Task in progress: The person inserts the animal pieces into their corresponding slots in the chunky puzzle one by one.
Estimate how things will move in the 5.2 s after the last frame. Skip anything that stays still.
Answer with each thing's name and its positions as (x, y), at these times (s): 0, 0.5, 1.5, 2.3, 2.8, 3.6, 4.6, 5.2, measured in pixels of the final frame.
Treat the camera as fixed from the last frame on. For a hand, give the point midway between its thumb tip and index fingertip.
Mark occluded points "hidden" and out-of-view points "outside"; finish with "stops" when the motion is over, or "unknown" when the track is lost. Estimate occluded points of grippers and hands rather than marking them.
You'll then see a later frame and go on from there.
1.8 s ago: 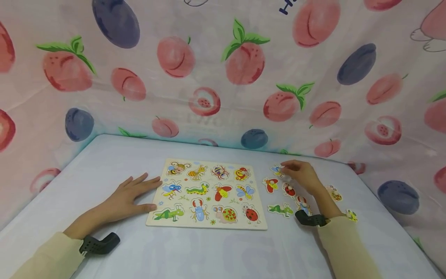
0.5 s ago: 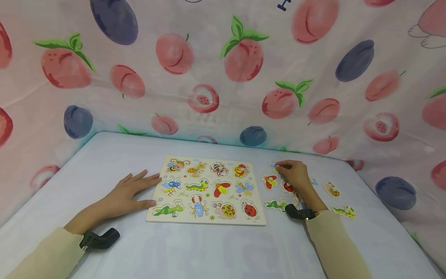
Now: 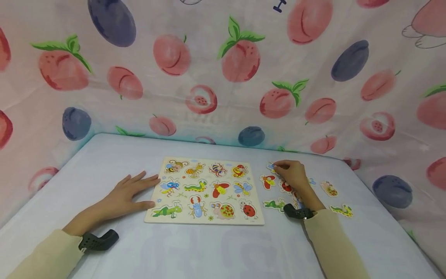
blue fly puzzle piece: (272, 167) (277, 163) (257, 153) (238, 153) (223, 158) (203, 166) (185, 174) (174, 180)
right hand: (275, 166) (279, 161) (260, 153) (242, 153) (227, 158) (207, 165) (188, 172) (179, 177)

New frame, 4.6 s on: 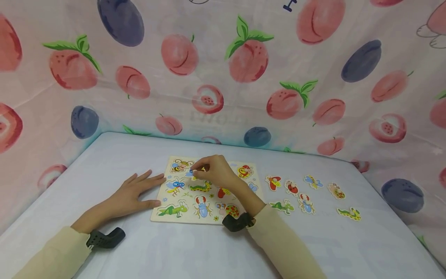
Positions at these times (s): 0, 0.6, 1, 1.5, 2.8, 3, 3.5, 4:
blue fly puzzle piece: (190, 174) (179, 180) (177, 183) (174, 185) stops
right hand: (194, 172) (184, 177) (181, 179) (178, 181) (177, 183) (177, 183) (176, 185) (174, 185)

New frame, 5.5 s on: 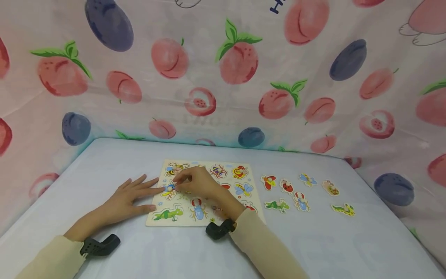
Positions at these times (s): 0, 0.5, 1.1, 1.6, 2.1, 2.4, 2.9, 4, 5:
right hand: (176, 184) (198, 173) (229, 165) (258, 163) (299, 163) (315, 167) (331, 186) (341, 207) (340, 209)

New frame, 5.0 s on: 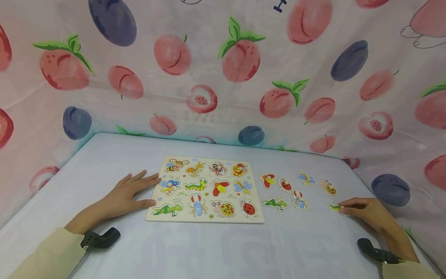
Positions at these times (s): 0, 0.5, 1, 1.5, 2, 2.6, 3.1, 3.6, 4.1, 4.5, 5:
green caterpillar puzzle piece: (337, 208) (337, 208) (336, 207) (337, 207) (338, 206) (330, 199) (315, 192) (304, 186) (287, 182) (272, 179) (263, 179)
right hand: (338, 208) (338, 208) (338, 207) (339, 207) (339, 204) (332, 197) (317, 190) (305, 184) (289, 180) (276, 178) (265, 176)

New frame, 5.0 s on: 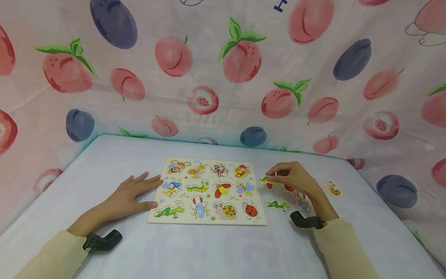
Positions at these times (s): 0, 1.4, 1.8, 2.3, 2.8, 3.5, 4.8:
green caterpillar puzzle piece: (266, 180) (230, 179) (224, 180) (212, 182) (201, 185) (194, 187) (194, 187)
right hand: (268, 177) (233, 177) (228, 177) (216, 180) (205, 182) (197, 185) (197, 186)

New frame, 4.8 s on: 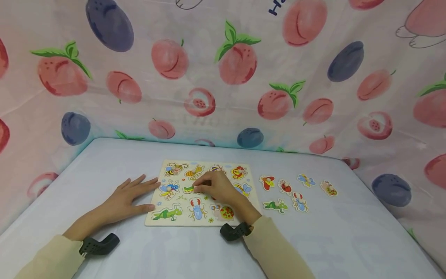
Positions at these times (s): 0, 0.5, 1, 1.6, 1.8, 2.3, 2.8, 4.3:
right hand: (195, 188) (194, 188) (195, 189) (196, 188) (204, 181) (240, 171) (263, 174) (267, 180)

